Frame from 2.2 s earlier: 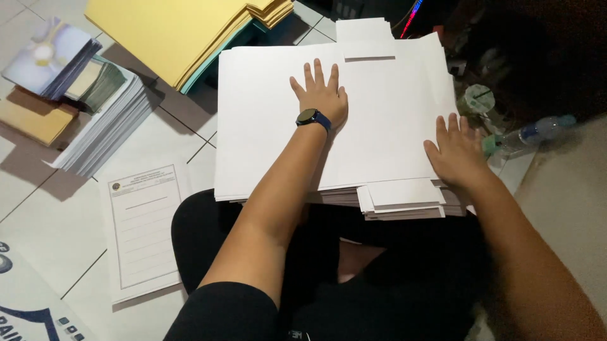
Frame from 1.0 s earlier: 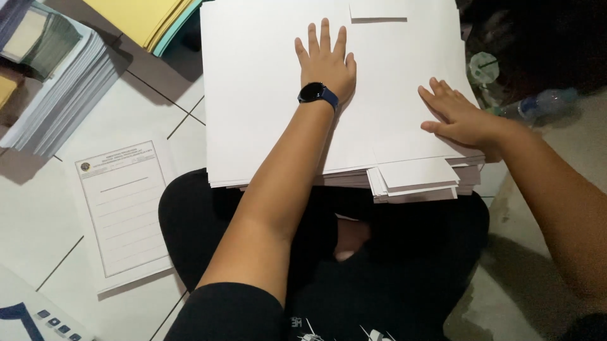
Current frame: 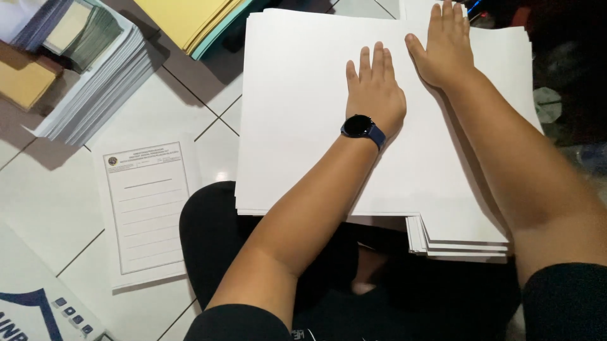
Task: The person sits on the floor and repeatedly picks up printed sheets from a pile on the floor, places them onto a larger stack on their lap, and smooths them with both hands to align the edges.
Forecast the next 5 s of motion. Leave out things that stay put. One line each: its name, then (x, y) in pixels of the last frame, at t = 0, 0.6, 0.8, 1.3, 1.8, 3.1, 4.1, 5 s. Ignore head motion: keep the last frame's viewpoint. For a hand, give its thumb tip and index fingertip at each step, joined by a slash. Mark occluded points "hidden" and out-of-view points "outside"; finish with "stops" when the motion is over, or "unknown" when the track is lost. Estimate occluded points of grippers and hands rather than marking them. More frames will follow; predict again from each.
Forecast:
white paper folder with flaps: (384, 118) (380, 117) (371, 117) stops
white folder with printed cover: (147, 210) (147, 210) (147, 210) (147, 210) (147, 210) (160, 206) (167, 197) (171, 195)
left hand: (392, 85)/(385, 50) (393, 86)/(388, 50) (392, 86)/(388, 53) (405, 178)/(405, 144) (404, 58)/(389, 26) (141, 242)/(124, 244) (123, 246)/(115, 244) (123, 247)/(122, 247)
right hand: (409, 39)/(433, 7) (453, 92)/(472, 54) (466, 198)/(487, 135) (440, 235)/(474, 161) (428, 237)/(462, 164) (190, 279)/(180, 238) (188, 268)/(189, 239) (200, 266)/(195, 239)

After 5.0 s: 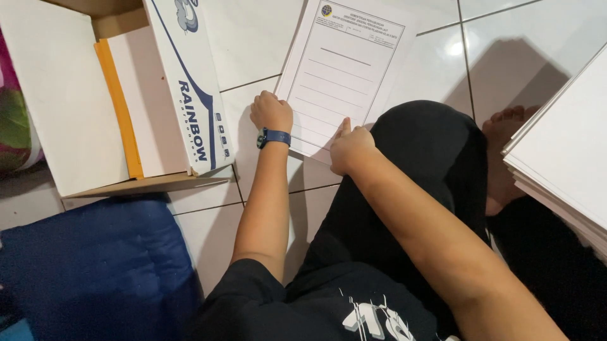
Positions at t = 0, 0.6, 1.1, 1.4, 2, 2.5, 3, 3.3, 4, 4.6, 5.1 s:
white folder with printed cover: (341, 81) (344, 77) (390, 8) outside outside outside outside outside outside outside outside
left hand: (276, 103)/(275, 102) (298, 96)/(290, 87) (260, 76)/(256, 90) outside outside outside outside outside outside outside outside
right hand: (338, 166)/(342, 138) (336, 159)/(339, 137) (512, 183)/(583, 139) outside outside outside outside outside outside outside outside

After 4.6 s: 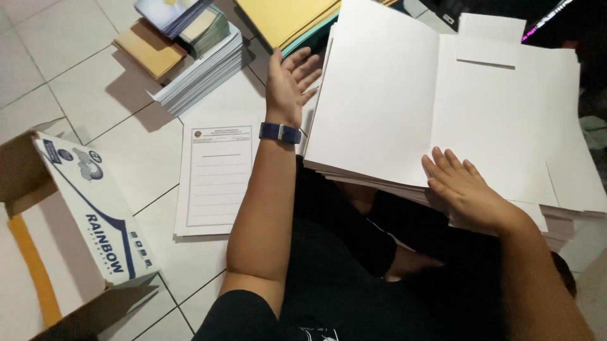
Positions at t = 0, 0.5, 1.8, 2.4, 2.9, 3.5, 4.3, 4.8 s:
white folder with printed cover: (436, 112) (438, 113) (427, 121) (426, 131) (423, 126) (431, 115) (428, 129) (430, 132)
left hand: (283, 50)/(314, 48) (407, 90)/(410, 66) (439, 96)/(432, 72) (443, 104)/(442, 73) (445, 100)/(441, 70) (445, 98)/(438, 69) (440, 100)/(427, 68) (441, 100)/(428, 67)
right hand: (432, 184)/(423, 158) (422, 187)/(422, 153) (500, 164)/(523, 143) (521, 83)/(540, 58) (497, 162)/(490, 151) (488, 183)/(501, 168) (455, 81)/(469, 50) (463, 163)/(472, 101)

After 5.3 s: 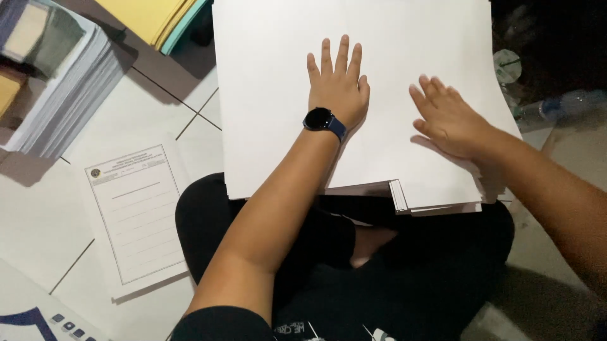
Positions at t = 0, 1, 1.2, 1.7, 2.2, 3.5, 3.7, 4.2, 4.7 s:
white folder with printed cover: (360, 90) (348, 90) stops
white folder with printed cover: (136, 216) (136, 216) (136, 216) (136, 216) (136, 216) (134, 196) (41, 189) (391, 59) (424, 85)
left hand: (364, 79)/(358, 46) (365, 79)/(356, 45) (393, 132)/(392, 101) (367, 12)/outside (382, 137)/(382, 106) (98, 232)/(92, 227) (17, 268)/(17, 286) (295, 96)/(290, 80) (368, 124)/(356, 81)
right hand: (410, 127)/(411, 86) (420, 177)/(445, 123) (453, 150)/(494, 116) (448, 154)/(491, 118) (451, 149)/(495, 118) (175, 245)/(169, 226) (144, 241)/(135, 197) (456, 147)/(473, 112) (495, 133)/(502, 111)

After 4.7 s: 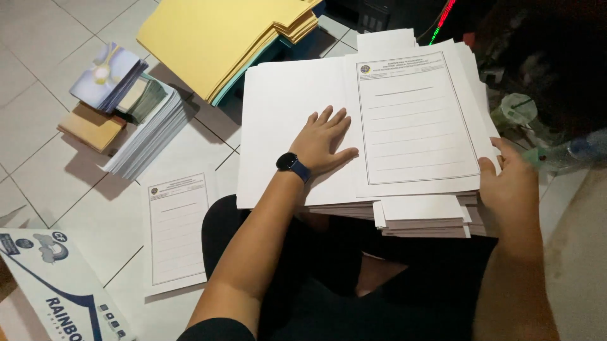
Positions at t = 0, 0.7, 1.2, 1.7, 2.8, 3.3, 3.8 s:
white folder with printed cover: (415, 121) (413, 122) (410, 120) (395, 114) (361, 130) (369, 128) (368, 136)
left hand: (358, 153)/(350, 119) (360, 164)/(353, 123) (361, 164)/(353, 122) (360, 149)/(356, 122) (341, 117)/(338, 94) (338, 118)/(332, 95) (339, 118)/(333, 95)
right hand: (485, 162)/(493, 142) (485, 160)/(490, 152) (482, 158)/(488, 149) (445, 125)/(409, 104) (346, 175)/(353, 146) (335, 87)/(342, 63) (395, 146)/(410, 120)

